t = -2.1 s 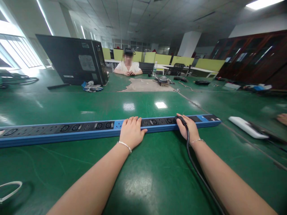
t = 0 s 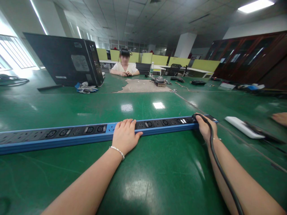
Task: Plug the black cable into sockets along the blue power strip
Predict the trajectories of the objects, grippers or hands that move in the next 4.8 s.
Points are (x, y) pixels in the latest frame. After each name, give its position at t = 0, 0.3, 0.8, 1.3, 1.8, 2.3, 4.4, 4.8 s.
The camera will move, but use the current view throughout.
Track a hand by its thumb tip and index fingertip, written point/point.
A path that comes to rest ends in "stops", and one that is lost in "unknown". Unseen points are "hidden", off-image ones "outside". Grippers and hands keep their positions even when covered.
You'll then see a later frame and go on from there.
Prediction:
black power cable plug: (197, 116) (197, 117) (196, 118) (195, 118) (199, 116) (204, 115) hidden (196, 117)
right hand: (198, 116)/(196, 115) (198, 116)/(196, 116) (195, 118)/(193, 116) (195, 118)/(193, 116) (202, 116)/(198, 114) (205, 116)/(202, 114) unknown

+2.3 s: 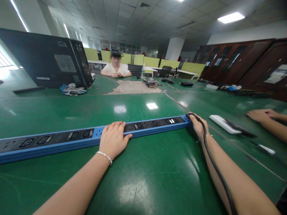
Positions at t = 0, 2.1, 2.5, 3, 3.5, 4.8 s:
black power cable plug: (191, 115) hidden (183, 117) (185, 118) (170, 119) (165, 121)

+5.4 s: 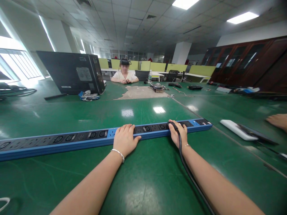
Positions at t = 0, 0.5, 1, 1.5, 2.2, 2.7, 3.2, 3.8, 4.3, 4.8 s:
black power cable plug: (173, 125) (158, 127) (143, 126) (141, 128) (140, 128) (141, 129) (141, 133) (141, 133) (139, 126) (104, 129)
left hand: (139, 136)/(135, 126) (139, 136)/(134, 126) (138, 135)/(135, 127) (137, 134)/(135, 128) (136, 134)/(134, 127) (136, 135)/(134, 127) (137, 136)/(143, 126) (139, 131)/(143, 127) (139, 127)/(141, 122) (108, 130)/(107, 125)
right hand: (171, 124)/(169, 121) (158, 126)/(157, 120) (140, 125)/(139, 124) (138, 127)/(140, 125) (137, 128)/(139, 125) (138, 129)/(140, 124) (140, 135)/(140, 124) (142, 137)/(141, 125) (143, 137)/(140, 125) (142, 137)/(139, 127)

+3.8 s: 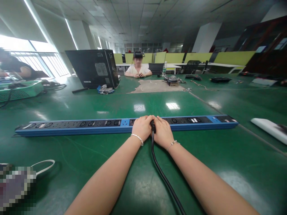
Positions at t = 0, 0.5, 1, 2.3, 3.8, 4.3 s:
black power cable plug: (152, 125) (150, 118) (118, 119) (123, 123) (91, 118) (95, 120)
left hand: (150, 123)/(154, 119) (150, 119)/(152, 114) (122, 120)/(121, 115) (126, 124)/(126, 119) (96, 119)/(94, 114) (97, 122)/(97, 117)

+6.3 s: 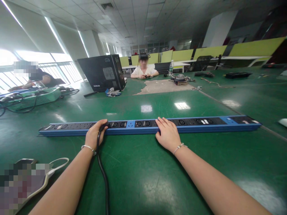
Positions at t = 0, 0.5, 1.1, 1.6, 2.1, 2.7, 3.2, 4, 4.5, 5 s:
black power cable plug: (104, 126) (106, 121) (128, 122) (130, 124) (129, 124) (123, 119) (150, 119) (152, 118) stops
left hand: (107, 127)/(107, 121) (110, 122)/(108, 116) (131, 123)/(130, 118) (132, 125)/(132, 121) (132, 126)/(132, 121) (127, 121)/(125, 116) (152, 123)/(151, 116) (156, 121)/(154, 116) (158, 121)/(155, 117) (157, 122)/(155, 118)

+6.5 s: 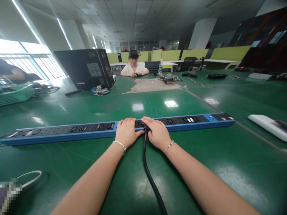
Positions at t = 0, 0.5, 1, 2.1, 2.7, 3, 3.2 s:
black power cable plug: (146, 127) (145, 125) (145, 123) (182, 116) (183, 120) stops
right hand: (150, 130)/(141, 120) (142, 126)/(141, 118) (142, 123)/(141, 118) (179, 116)/(176, 113) (177, 120)/(175, 114) (177, 120)/(176, 114) (178, 119)/(178, 113)

